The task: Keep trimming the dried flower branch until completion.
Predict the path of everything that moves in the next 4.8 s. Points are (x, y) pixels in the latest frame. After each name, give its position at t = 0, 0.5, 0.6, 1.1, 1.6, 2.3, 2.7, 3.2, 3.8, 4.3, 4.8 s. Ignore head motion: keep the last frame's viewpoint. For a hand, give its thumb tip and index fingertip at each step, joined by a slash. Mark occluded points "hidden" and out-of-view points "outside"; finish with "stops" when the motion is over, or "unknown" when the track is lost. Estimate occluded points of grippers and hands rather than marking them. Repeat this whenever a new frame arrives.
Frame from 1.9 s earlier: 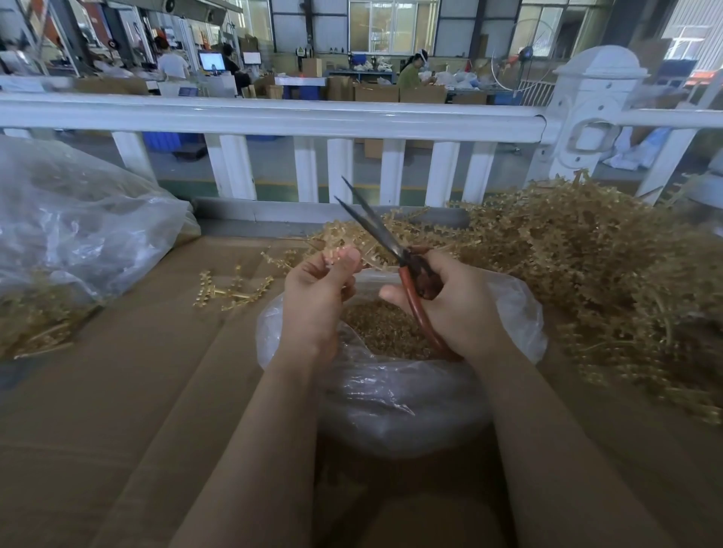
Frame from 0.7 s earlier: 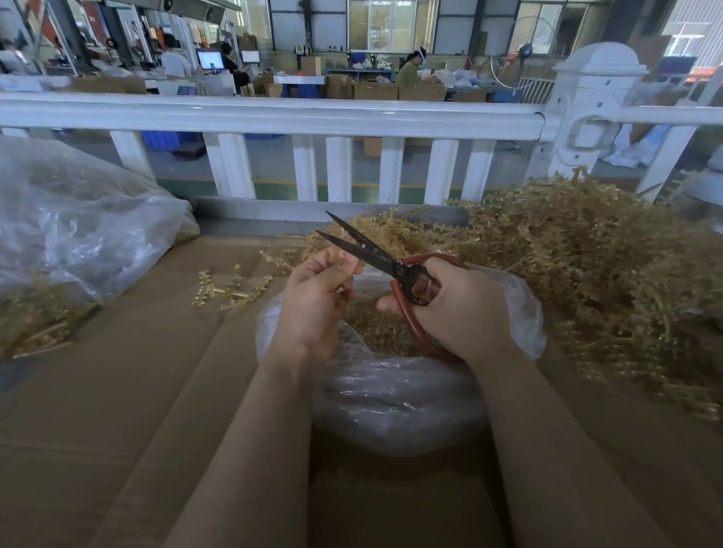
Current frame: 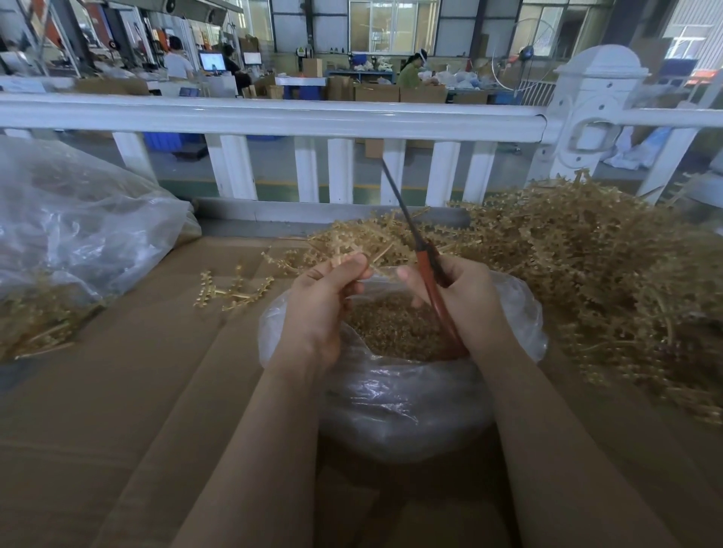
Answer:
red-handled scissors: (426, 253) (439, 246) (440, 246) (405, 269) (403, 272) (403, 273) (405, 267) (447, 244) (436, 246) (401, 275) (400, 277)
golden dried flower branch: (372, 260) (386, 274) (386, 273) (359, 260) (359, 256) (365, 254) (369, 256) (393, 258) (375, 257) (347, 242) (345, 243)
left hand: (367, 262)/(366, 266) (372, 259)/(375, 263) (370, 257)/(377, 264) (345, 250)/(351, 259) (352, 253)/(358, 255) (354, 252)/(360, 256) (363, 254)/(364, 261) (370, 259)/(387, 266) (364, 255)/(372, 252) (352, 258)/(355, 247) (356, 258)/(356, 245)
right hand: (395, 268)/(406, 285) (409, 269)/(416, 275) (409, 268)/(416, 275) (375, 295)/(399, 282) (380, 292)/(403, 277) (376, 294)/(396, 279) (380, 289)/(400, 296) (416, 262)/(425, 277) (406, 264)/(420, 278) (377, 299)/(399, 279) (375, 300)/(398, 284)

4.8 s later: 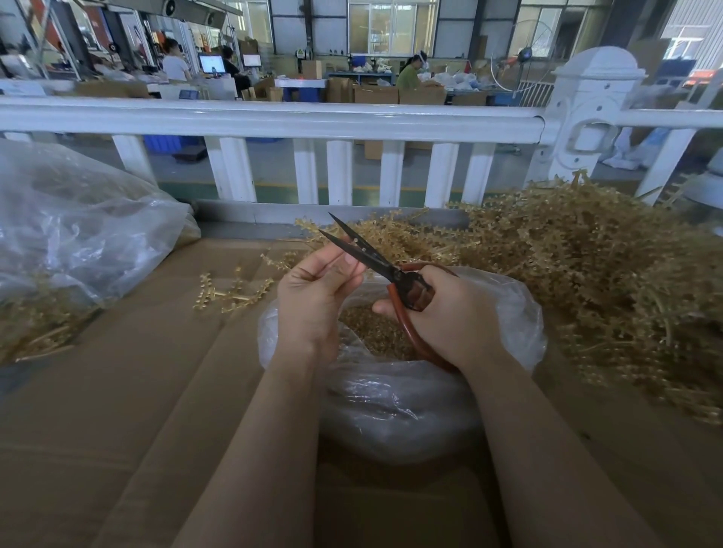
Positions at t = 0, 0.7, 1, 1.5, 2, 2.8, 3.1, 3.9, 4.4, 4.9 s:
red-handled scissors: (399, 278) (400, 277) (399, 277) (399, 276) (400, 274) (408, 262) (412, 260) (413, 258) (398, 274) (399, 273)
golden dried flower branch: (343, 244) (347, 244) (348, 246) (346, 249) (348, 249) (362, 260) (375, 264) (369, 255) (348, 261) (347, 252)
left hand: (354, 259)/(354, 246) (354, 260)/(354, 249) (356, 262)/(355, 251) (360, 266)/(354, 262) (357, 271)/(354, 269) (376, 278)/(375, 270) (389, 285)/(386, 277) (371, 260)/(368, 256) (344, 256)/(350, 256) (346, 256)/(354, 253)
right hand: (373, 301)/(397, 285) (373, 299)/(398, 285) (372, 300)/(394, 286) (379, 298)/(396, 279) (379, 293)/(404, 285) (382, 283)/(400, 294) (391, 284)/(398, 289) (393, 282)/(404, 286) (374, 294)/(397, 277) (374, 298)/(403, 287)

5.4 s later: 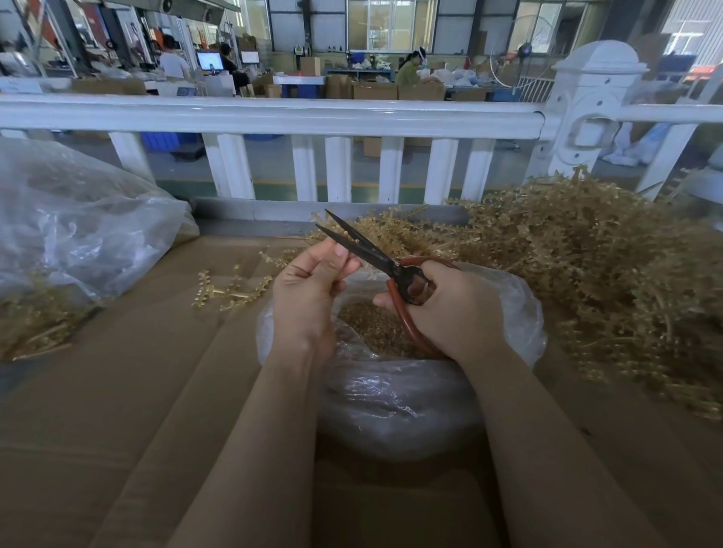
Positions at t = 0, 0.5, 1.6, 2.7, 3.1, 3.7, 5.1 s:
left hand: (344, 250)/(346, 242) (341, 257)/(349, 252) (353, 258)/(358, 252) (338, 248)/(351, 248) stops
right hand: (373, 293)/(397, 285) (373, 294)/(399, 285) (374, 294)/(398, 283) (370, 300)/(414, 306) (373, 302)/(416, 308) (376, 301)/(396, 282) (373, 302)/(402, 293)

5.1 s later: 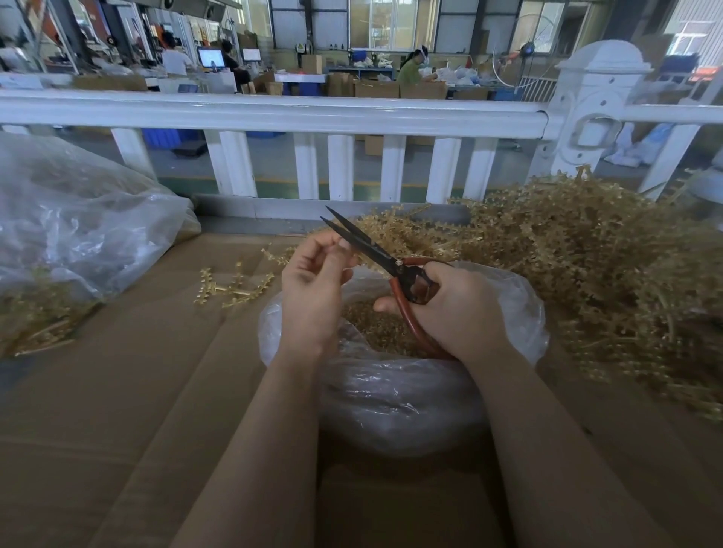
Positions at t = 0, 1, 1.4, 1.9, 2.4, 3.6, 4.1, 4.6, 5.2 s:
red-handled scissors: (401, 270) (415, 259) (409, 267) (417, 262) (415, 265) (416, 261) (406, 270) (443, 240) (464, 232)
golden dried flower branch: (348, 249) (238, 278) (227, 296) (212, 320) stops
golden dried flower branch: hidden hidden hidden hidden hidden (319, 259) (289, 203) (367, 212) (382, 233)
left hand: (344, 243)/(351, 243) (200, 272)/(201, 261) (204, 276)/(147, 270) (350, 276)/(353, 297) (337, 287)/(326, 277) (323, 251)/(320, 254) (274, 221)/(291, 225) (338, 221)/(350, 232) (357, 242)/(361, 251)
right hand: (376, 300)/(404, 292) (389, 280)/(416, 282) (385, 282)/(412, 278) (400, 277)/(434, 289) (395, 280)/(427, 286) (394, 278)/(425, 283) (386, 283)/(420, 289) (418, 248)/(424, 270) (428, 246)/(426, 259)

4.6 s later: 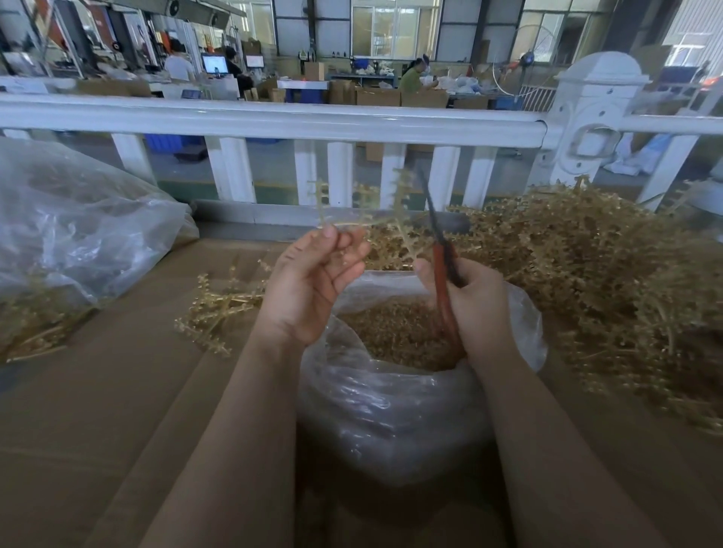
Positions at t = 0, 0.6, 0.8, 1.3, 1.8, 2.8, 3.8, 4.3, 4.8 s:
red-handled scissors: (442, 249) (462, 241) (451, 244) (436, 250) (427, 252) (431, 250) (405, 275) (403, 279) (402, 284)
golden dried flower branch: (365, 220) (380, 241) (386, 251) (386, 259) (381, 265) (370, 273) (344, 267) (347, 269) (349, 272)
left hand: (336, 229)/(348, 240) (354, 250)/(359, 259) (377, 268)/(375, 262) (395, 282)/(404, 273) (384, 267)/(383, 267) (396, 288)/(397, 281) (365, 250)/(367, 262) (365, 255)/(368, 261) (359, 266)/(362, 274)
right hand: (416, 257)/(422, 279) (427, 255)/(425, 268) (415, 267)/(416, 271) (404, 277)/(405, 277) (398, 284)/(398, 276) (397, 277)/(407, 276) (384, 300)/(406, 280) (376, 306)/(399, 284) (378, 310)/(409, 309)

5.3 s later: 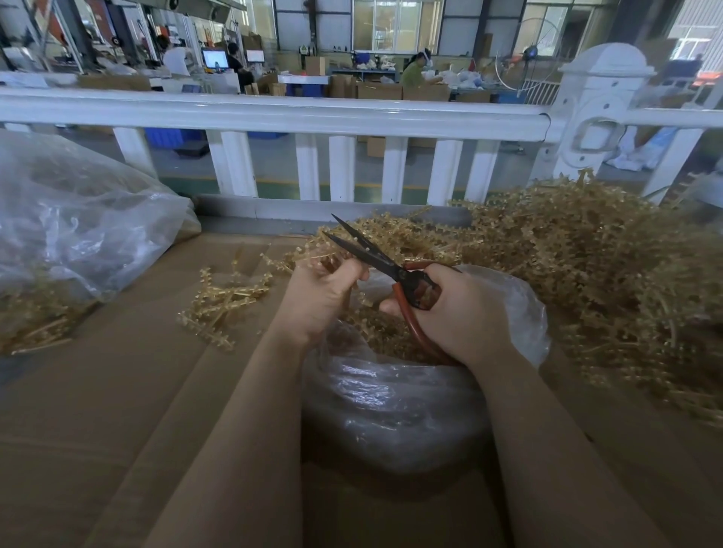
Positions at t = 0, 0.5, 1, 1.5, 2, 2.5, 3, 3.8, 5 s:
golden dried flower branch: (350, 263) (344, 260) (327, 267) (330, 269) (336, 277) (340, 278) (349, 279) (363, 278) (360, 271)
left hand: (364, 265)/(357, 286) (359, 251)/(360, 252) (350, 261)/(350, 270) (352, 269)/(353, 284) (365, 275)/(371, 283) (354, 261)/(362, 263) (362, 270)/(371, 266) (374, 273)/(375, 280) (360, 258)/(367, 249)
right hand: (380, 300)/(402, 286) (382, 296)/(404, 292) (380, 304)/(407, 299) (377, 307)/(405, 303) (375, 311)/(399, 303) (381, 309)/(412, 306) (382, 305)/(408, 296) (383, 301)/(399, 285) (385, 299)/(413, 294)

